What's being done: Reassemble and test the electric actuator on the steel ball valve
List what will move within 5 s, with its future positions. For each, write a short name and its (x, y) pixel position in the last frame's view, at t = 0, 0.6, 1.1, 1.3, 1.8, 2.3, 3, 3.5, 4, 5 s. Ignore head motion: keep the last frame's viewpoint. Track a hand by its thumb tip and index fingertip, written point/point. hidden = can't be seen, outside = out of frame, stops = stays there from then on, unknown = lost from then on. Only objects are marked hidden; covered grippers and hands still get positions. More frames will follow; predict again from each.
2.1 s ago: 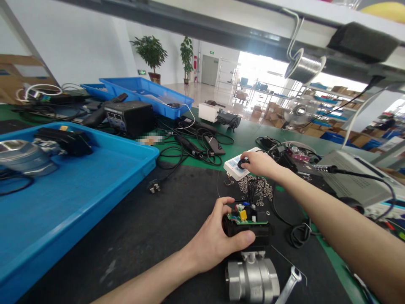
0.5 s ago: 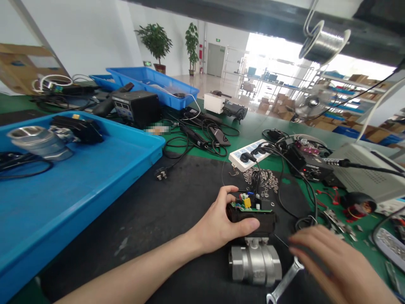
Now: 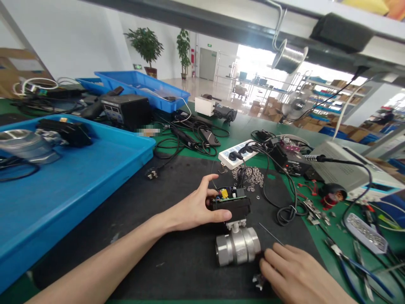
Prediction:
black electric actuator with circuit board: (230, 205) (229, 205) (229, 204) (229, 207) (229, 202) (228, 202) (239, 212) (239, 210) hidden hidden
steel ball valve: (237, 247) (233, 249) (228, 249) (224, 256) hidden hidden (233, 246) (226, 248) (228, 257) (230, 253)
silver open-ended wrench: (263, 277) (265, 238) (237, 234) (237, 228) hidden hidden (220, 247) hidden hidden hidden
left hand: (230, 216)/(220, 177) (228, 219)/(218, 180) (223, 217)/(211, 170) (221, 199)/(218, 176) (260, 219)/(246, 255) (244, 211)/(227, 251) (193, 219)/(176, 263) (244, 213)/(210, 272) (284, 197)/(260, 229) (280, 204)/(256, 233)
right hand: (274, 273)/(267, 276) (267, 241)/(266, 235) (231, 238)/(227, 233) (232, 233)/(227, 226) (225, 261)/(225, 234) (225, 254)/(227, 229) (221, 253)/(235, 241) (215, 252)/(233, 234) (214, 252)/(236, 231) (217, 254)/(238, 230)

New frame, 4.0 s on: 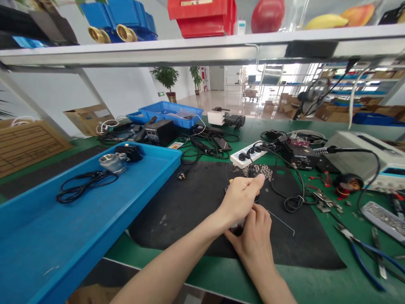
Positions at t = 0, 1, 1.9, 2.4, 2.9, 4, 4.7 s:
black electric actuator with circuit board: hidden hidden (237, 190) (258, 192) (256, 192) (262, 196) (262, 196)
steel ball valve: (237, 227) (239, 225) (233, 222) (269, 225) (260, 232) (269, 230) (269, 230)
silver open-ended wrench: hidden hidden hidden hidden hidden (216, 227) (231, 217)
left hand: (263, 176)/(251, 199) (261, 181)/(248, 201) (208, 221)/(202, 243) (203, 219)/(198, 243) (185, 225)/(196, 231) (202, 231)/(210, 232) (255, 205)/(251, 208)
right hand: (227, 225)/(242, 209) (230, 226)/(244, 208) (226, 193)/(254, 180) (270, 188)/(263, 196) (263, 194)/(268, 199) (260, 234)/(271, 215) (259, 232)/(270, 215)

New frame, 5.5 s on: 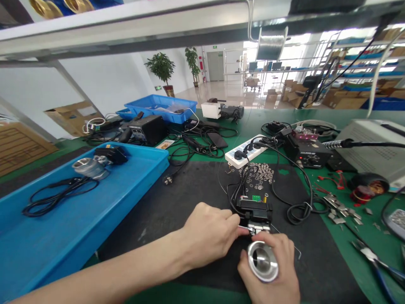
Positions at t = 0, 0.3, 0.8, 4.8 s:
silver open-ended wrench: (239, 228) (227, 239) (208, 234) (208, 234)
left hand: (245, 231)/(233, 232) (231, 239)/(223, 244) (232, 242)/(253, 230) (235, 245)/(249, 236)
right hand: (248, 249)/(254, 242) (249, 244)/(257, 239) (279, 271)/(275, 243) unknown

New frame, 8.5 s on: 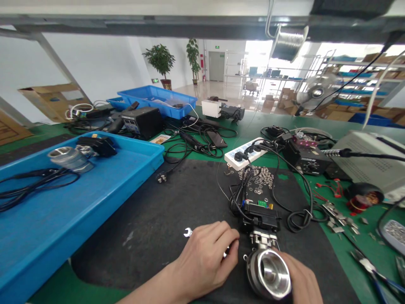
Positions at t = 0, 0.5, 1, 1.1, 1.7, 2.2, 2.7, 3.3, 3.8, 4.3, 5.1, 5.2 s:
black electric actuator with circuit board: (261, 215) (258, 211) (250, 209) (249, 210) (247, 208) (246, 209) (246, 208) (233, 195) (231, 195) (229, 216) (218, 212) (217, 211)
steel ball valve: hidden (262, 272) (245, 262) (244, 263) (247, 266) (244, 265) (246, 266) (241, 269) (270, 270) (321, 292) (323, 276) (326, 277)
left hand: (235, 247)/(239, 242) (241, 205)/(250, 224) (241, 196)/(254, 211) (239, 195)/(253, 212) unknown

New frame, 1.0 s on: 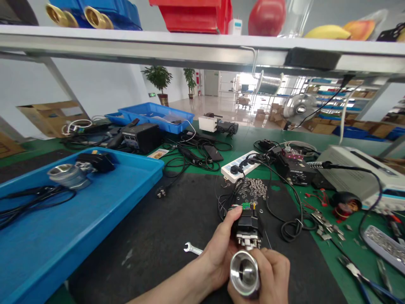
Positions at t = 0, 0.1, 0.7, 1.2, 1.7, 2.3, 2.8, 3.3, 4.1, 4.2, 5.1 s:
black electric actuator with circuit board: (247, 220) (246, 221) (244, 220) (244, 221) (244, 220) (231, 208) (230, 207) (229, 229) (218, 225) (218, 224) (222, 228)
steel ball valve: (245, 271) (243, 272) (247, 276) (244, 275) (246, 276) (241, 279) (268, 278) (312, 295) (314, 281) (318, 282) outside
right hand: (241, 268)/(249, 253) (239, 268)/(247, 253) (235, 270)/(247, 254) (234, 270)/(246, 255) (236, 272)/(246, 257) (232, 274)/(241, 258) (251, 278)/(270, 258) (296, 294)/(306, 274) (306, 286)/(312, 262) (316, 284)/(317, 261) outside

